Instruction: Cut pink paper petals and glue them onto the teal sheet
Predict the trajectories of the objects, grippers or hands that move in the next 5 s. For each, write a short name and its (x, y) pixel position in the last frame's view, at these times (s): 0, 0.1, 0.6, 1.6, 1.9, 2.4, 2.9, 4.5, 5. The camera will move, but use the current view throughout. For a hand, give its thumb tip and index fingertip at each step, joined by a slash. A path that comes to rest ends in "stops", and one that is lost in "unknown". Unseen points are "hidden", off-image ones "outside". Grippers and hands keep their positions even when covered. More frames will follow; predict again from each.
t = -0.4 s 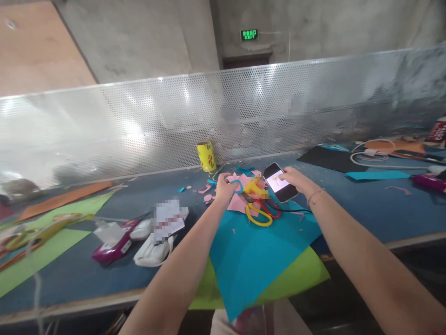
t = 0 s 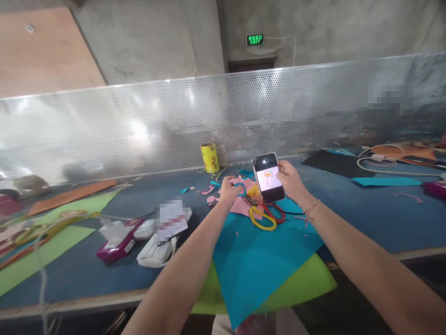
black smartphone: (269, 179) (266, 180) (264, 182) (265, 185) (265, 185) (270, 183) (301, 196) stops
scissors with yellow and red handles: (257, 210) (257, 210) (257, 210) (257, 210) (257, 210) (257, 210) (257, 210) hidden (264, 175)
pink paper craft with teal ring: (239, 187) (239, 187) (238, 187) (238, 185) (238, 185) (239, 185) (239, 185) (225, 175) (236, 177)
left hand: (242, 188)/(236, 180) (242, 188)/(236, 181) (241, 188)/(236, 182) (241, 187)/(236, 186) (243, 186)/(240, 184) (243, 187)/(240, 184) (244, 185)/(239, 182) (227, 176)/(223, 177) (236, 179)/(231, 177)
right hand: (275, 177)/(273, 167) (273, 180)/(270, 170) (272, 181)/(271, 171) (271, 180)/(275, 170) (271, 179)/(275, 170) (275, 176)/(279, 168) (283, 182)/(287, 178) unknown

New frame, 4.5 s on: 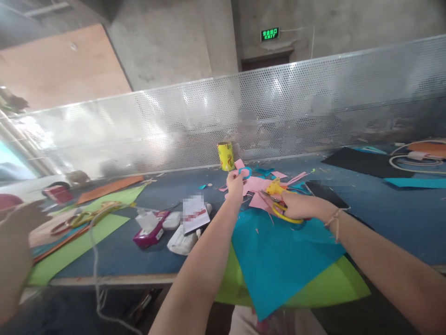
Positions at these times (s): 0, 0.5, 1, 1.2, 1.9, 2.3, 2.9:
scissors with yellow and red handles: hidden (286, 172) (290, 171) (294, 171) (290, 174) (290, 172) (308, 170)
pink paper craft with teal ring: (243, 172) (254, 174) (271, 190) (268, 185) (269, 183) (272, 185) (262, 182)
left hand: (246, 174)/(241, 174) (255, 176)/(250, 174) (274, 187)/(269, 182) (273, 182)/(268, 180) (275, 185)/(271, 186) (278, 186)/(272, 190) (269, 182)/(264, 184)

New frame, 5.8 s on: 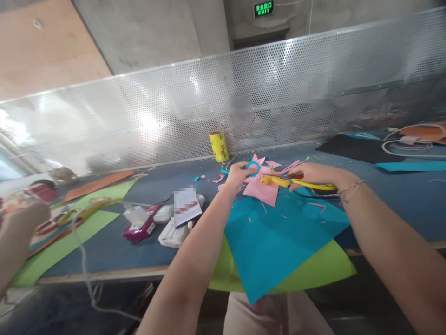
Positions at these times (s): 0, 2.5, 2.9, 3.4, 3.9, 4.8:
scissors with yellow and red handles: hidden (290, 175) (285, 161) (286, 158) (283, 161) (282, 164)
pink paper craft with teal ring: (253, 167) (248, 163) (246, 162) (269, 174) (271, 178) (271, 178)
left hand: (258, 170)/(254, 170) (251, 162)/(246, 164) (250, 163)/(241, 160) (272, 172)/(265, 170) (271, 166)/(267, 173) (272, 167)/(269, 171)

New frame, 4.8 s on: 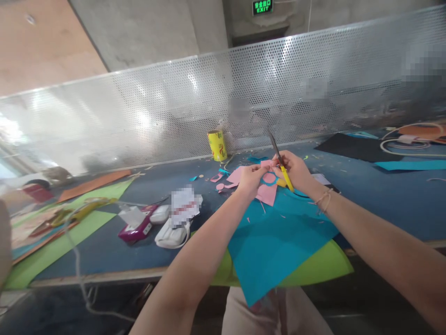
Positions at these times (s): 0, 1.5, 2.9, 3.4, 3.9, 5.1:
pink paper craft with teal ring: (270, 177) (271, 173) (263, 165) (262, 165) (263, 164) (269, 177)
left hand: (271, 166)/(268, 170) (271, 166)/(265, 171) (260, 160)/(252, 165) (259, 160)/(254, 160) (259, 159)/(254, 162) (273, 174)/(264, 169)
right hand: (273, 170)/(273, 162) (271, 167)/(275, 159) (274, 177)/(275, 175) (274, 177)/(274, 178) (275, 178)/(276, 178) (275, 167)/(274, 157)

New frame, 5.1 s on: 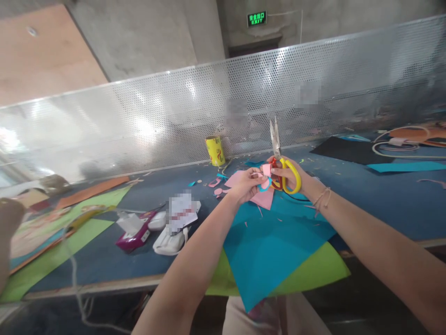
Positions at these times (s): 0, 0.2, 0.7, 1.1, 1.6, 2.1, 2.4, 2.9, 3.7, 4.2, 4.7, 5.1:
scissors with yellow and red handles: (279, 161) (280, 161) (277, 162) (269, 168) (273, 168) (267, 177) (272, 169) (272, 169) (275, 176) (277, 171) (272, 174) (276, 169)
pink paper craft with teal ring: (265, 181) (265, 181) (275, 180) (276, 180) (269, 179) (262, 179) (264, 181) (262, 183) (244, 184) (255, 193) stops
pink paper sheet with cutouts: (259, 195) (259, 195) (259, 195) (259, 195) (259, 195) (259, 195) (259, 195) (259, 195) (259, 195) (253, 186) (253, 183) (236, 161)
left hand: (268, 179)/(260, 174) (269, 179)/(261, 175) (269, 181)/(262, 180) (268, 180)/(259, 180) (265, 178)/(259, 176) (263, 178)/(256, 177) (265, 180)/(258, 179) (265, 180)/(257, 179) (245, 180)/(239, 171) (245, 190)/(241, 186) (250, 185)/(242, 176) (236, 171)/(234, 161)
right hand: (271, 171)/(270, 162) (270, 171)/(270, 162) (268, 176)/(269, 163) (266, 177)/(263, 165) (267, 175)/(264, 164) (267, 180)/(261, 170) (266, 177)/(263, 167) (265, 177)/(264, 166) (274, 181)/(275, 177) (278, 176)/(278, 171) (272, 179)/(274, 175) (274, 175)/(277, 170)

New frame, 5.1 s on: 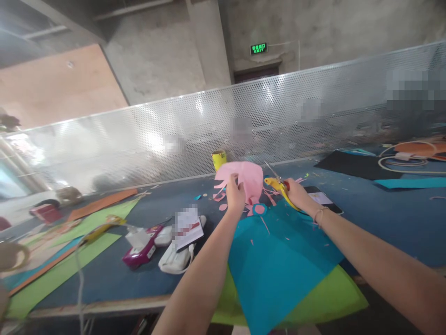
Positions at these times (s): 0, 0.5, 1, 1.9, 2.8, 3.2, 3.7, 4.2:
scissors with yellow and red handles: (281, 183) (279, 188) (301, 177) (278, 183) (289, 178) (283, 180) (278, 188) (270, 194)
pink paper sheet with cutouts: (242, 178) (246, 168) (236, 172) hidden (246, 164) (252, 174) (236, 173) (217, 169)
left hand: (242, 186)/(240, 176) (241, 181)/(238, 178) (240, 185)/(231, 180) unknown
right hand: (280, 190)/(282, 185) (278, 193)/(280, 187) (290, 177)/(295, 177) (270, 185)/(274, 182) (275, 183)/(283, 179) (271, 187)/(277, 184) (272, 191)/(274, 185) (264, 198)/(268, 194)

